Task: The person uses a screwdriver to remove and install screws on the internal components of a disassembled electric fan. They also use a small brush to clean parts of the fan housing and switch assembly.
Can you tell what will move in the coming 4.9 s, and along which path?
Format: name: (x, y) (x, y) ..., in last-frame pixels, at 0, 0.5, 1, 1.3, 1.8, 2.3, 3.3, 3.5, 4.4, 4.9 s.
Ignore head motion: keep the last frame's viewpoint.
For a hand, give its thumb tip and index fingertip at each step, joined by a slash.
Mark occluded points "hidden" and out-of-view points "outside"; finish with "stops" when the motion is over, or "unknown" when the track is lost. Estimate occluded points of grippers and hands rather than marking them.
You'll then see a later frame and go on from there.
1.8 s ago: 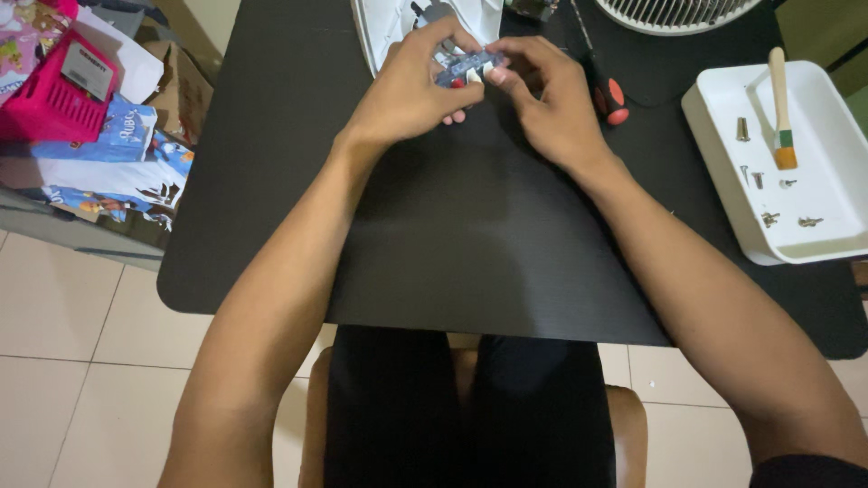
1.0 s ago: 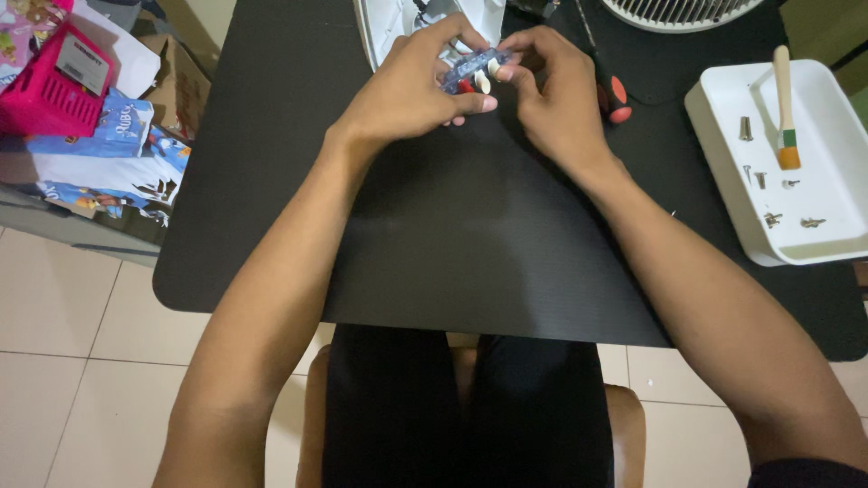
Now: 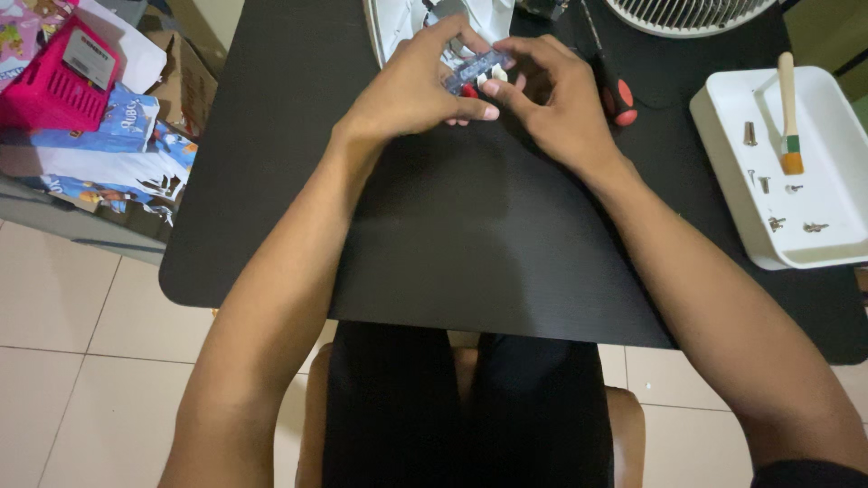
left hand: (493, 112)/(482, 59) (491, 98)/(490, 54) (501, 97)/(492, 54) (495, 105)/(492, 54) (490, 104)/(490, 57) (484, 92)/(484, 51) stops
right hand: (488, 87)/(496, 48) (489, 75)/(507, 44) (496, 80)/(506, 45) (492, 88)/(510, 55) (494, 86)/(504, 58) (500, 75)/(498, 48) (506, 71)/(496, 47) (505, 72)/(497, 46) (575, 17)/(590, 5) (743, 19)/(758, 4)

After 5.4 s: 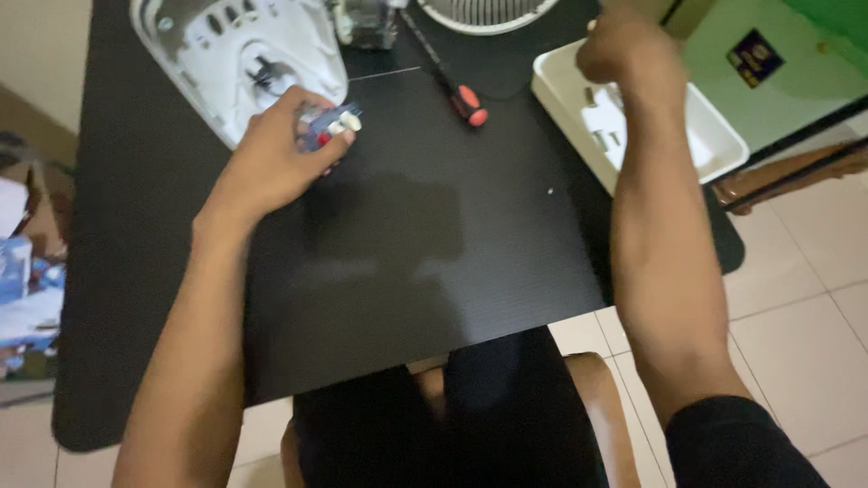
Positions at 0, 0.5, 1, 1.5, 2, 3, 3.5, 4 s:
blue push-button switch assembly: (330, 125) (328, 126) (330, 124) (328, 121) (322, 128) (315, 90) stops
small wooden-handled brush: (605, 92) (608, 93) (499, 17) (363, 71) (322, 108) (342, 79) (333, 80) (335, 90)
left hand: (349, 137)/(328, 113) (347, 137)/(328, 114) (349, 141)/(323, 106) (343, 151)/(318, 99) (341, 140)/(315, 102) (324, 99)/(325, 92) (313, 89)/(320, 84) (302, 84)/(321, 81)
right hand: (604, 53)/(603, 27) (613, 42)/(604, 14) outside (394, 48)/(422, 10) (354, 96)/(350, 83) (376, 73)/(380, 61) (364, 77)/(368, 65) (368, 82)/(367, 70)

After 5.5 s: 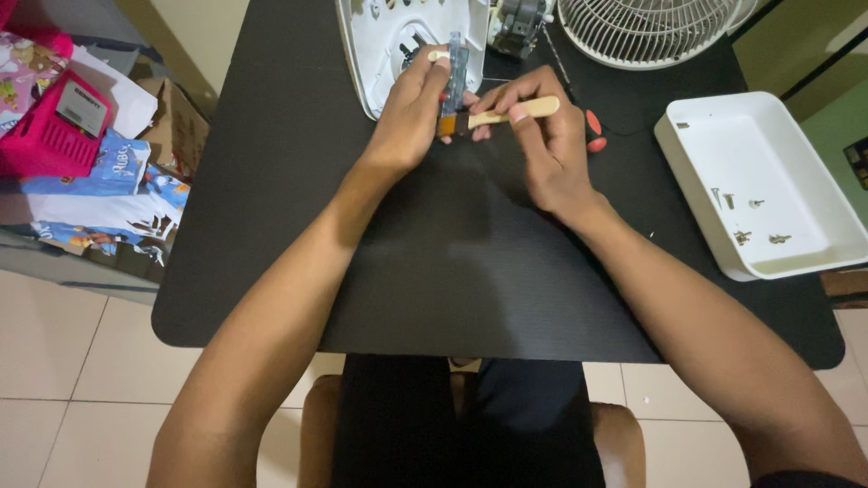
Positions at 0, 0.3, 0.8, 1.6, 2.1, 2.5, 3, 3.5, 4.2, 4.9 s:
blue push-button switch assembly: (453, 75) (451, 76) (452, 73) (452, 73) (451, 76) (453, 76) (454, 76) (461, 84) (456, 95) (459, 97)
small wooden-handled brush: (499, 117) (519, 76) (504, 104) (503, 106) (517, 75) (507, 104) (531, 60) (532, 70) (528, 83) (541, 72)
left hand: (441, 62)/(461, 61) (441, 65)/(461, 61) (441, 63)/(459, 66) (432, 58)/(457, 58) (430, 59)/(461, 54) (429, 59)/(465, 56) (443, 63)/(462, 57) (487, 99)/(466, 77) (479, 114)/(460, 76) (478, 118)/(453, 85)
right hand: (515, 103)/(504, 106) (535, 80)/(526, 70) (522, 94)/(509, 95) (521, 94)/(509, 94) (536, 79)/(523, 67) (522, 92)/(509, 96) (547, 72)/(534, 57) (550, 83)/(535, 68) (541, 81)/(526, 71) (554, 65)/(539, 61)

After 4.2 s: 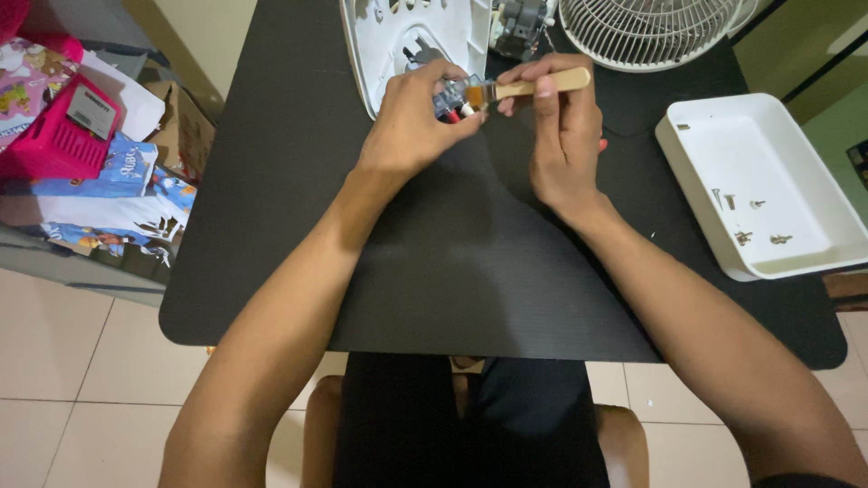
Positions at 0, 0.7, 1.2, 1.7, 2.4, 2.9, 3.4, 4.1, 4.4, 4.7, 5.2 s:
small wooden-handled brush: (529, 87) (541, 75) (525, 92) (526, 84) (544, 72) (514, 94) (533, 82) (526, 88) (532, 91) stops
left hand: (480, 117)/(461, 80) (479, 121)/(454, 88) (482, 124)/(457, 93) (480, 121)/(455, 90) (483, 117)/(460, 80) (487, 129)/(457, 90) stops
right hand: (541, 85)/(527, 74) (554, 69)/(540, 65) (542, 76)/(529, 72) (542, 79)/(531, 73) (555, 67)/(544, 63) (526, 89)/(516, 83) (551, 69)/(541, 66) (534, 84)/(526, 74) stops

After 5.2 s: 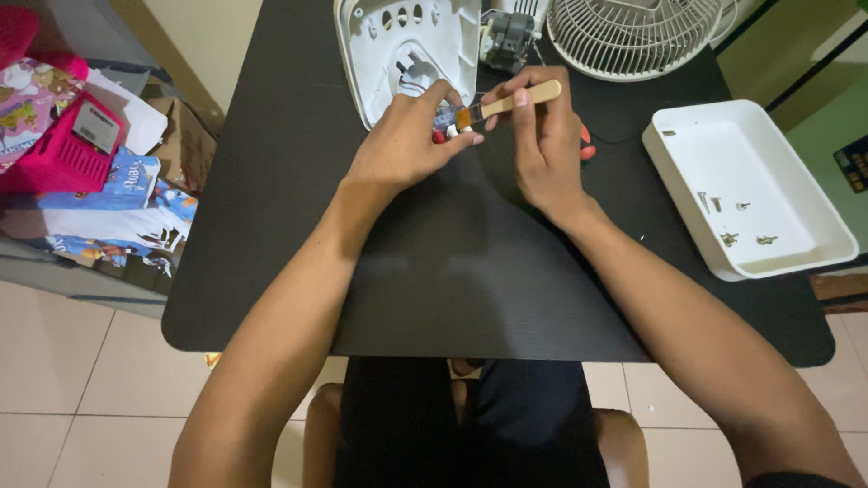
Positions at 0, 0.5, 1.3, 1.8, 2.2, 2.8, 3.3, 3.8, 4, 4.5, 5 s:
blue push-button switch assembly: (450, 121) (454, 117) (449, 109) (430, 55) (415, 43) (426, 50) (420, 37) (408, 44) (401, 51) stops
small wooden-handled brush: (509, 104) (528, 86) (544, 89) (504, 113) (506, 116) (527, 164) stops
left hand: (478, 139)/(452, 106) (480, 149)/(450, 103) (472, 125)/(442, 95) (445, 74)/(415, 30) (434, 57)/(408, 17) (408, 66)/(412, 26) (415, 52)/(391, 9) (416, 62)/outside (418, 66)/outside (404, 56)/outside (406, 56)/(370, 17)
right hand: (519, 93)/(511, 85) (544, 73)/(535, 69) (566, 64)/(547, 64) (508, 135)/(514, 107) (508, 137)/(512, 114) (488, 98)/(506, 55) (434, 74)/(440, 1) (442, 57)/(430, 28) (438, 54)/(423, 35) (451, 53)/(422, 25) (444, 56)/(421, 36)

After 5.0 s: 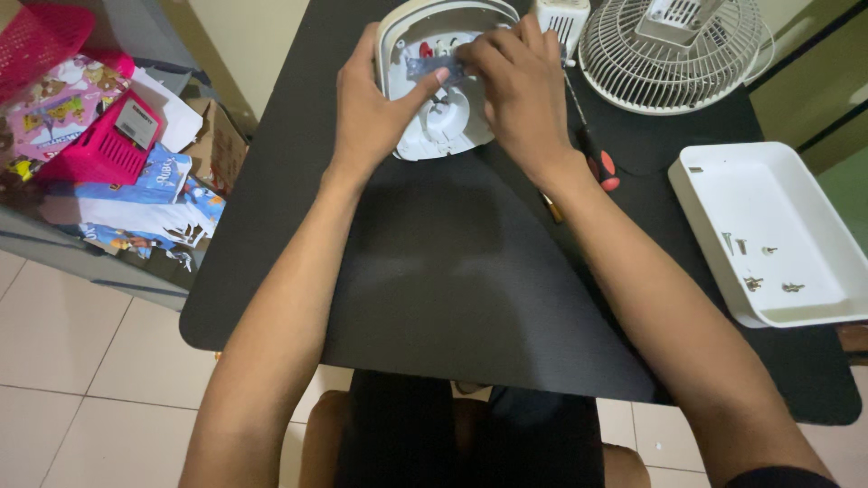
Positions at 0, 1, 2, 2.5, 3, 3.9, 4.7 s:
red and black screwdriver: (589, 141) (589, 141) (589, 141) (715, 72) (842, 119) outside (845, 179)
left hand: (444, 72)/(414, 33) (443, 67)/(415, 29) (437, 76)/(366, 6) (431, 85)/(347, 10) (434, 84)/(351, 14) (414, 90)/(345, 18) (418, 88)/(354, 15)
right hand: (480, 75)/(461, 54) (502, 49)/(512, 20) (581, 162)/(617, 123) (717, 70)/(740, 63) outside outside outside/(857, 146)

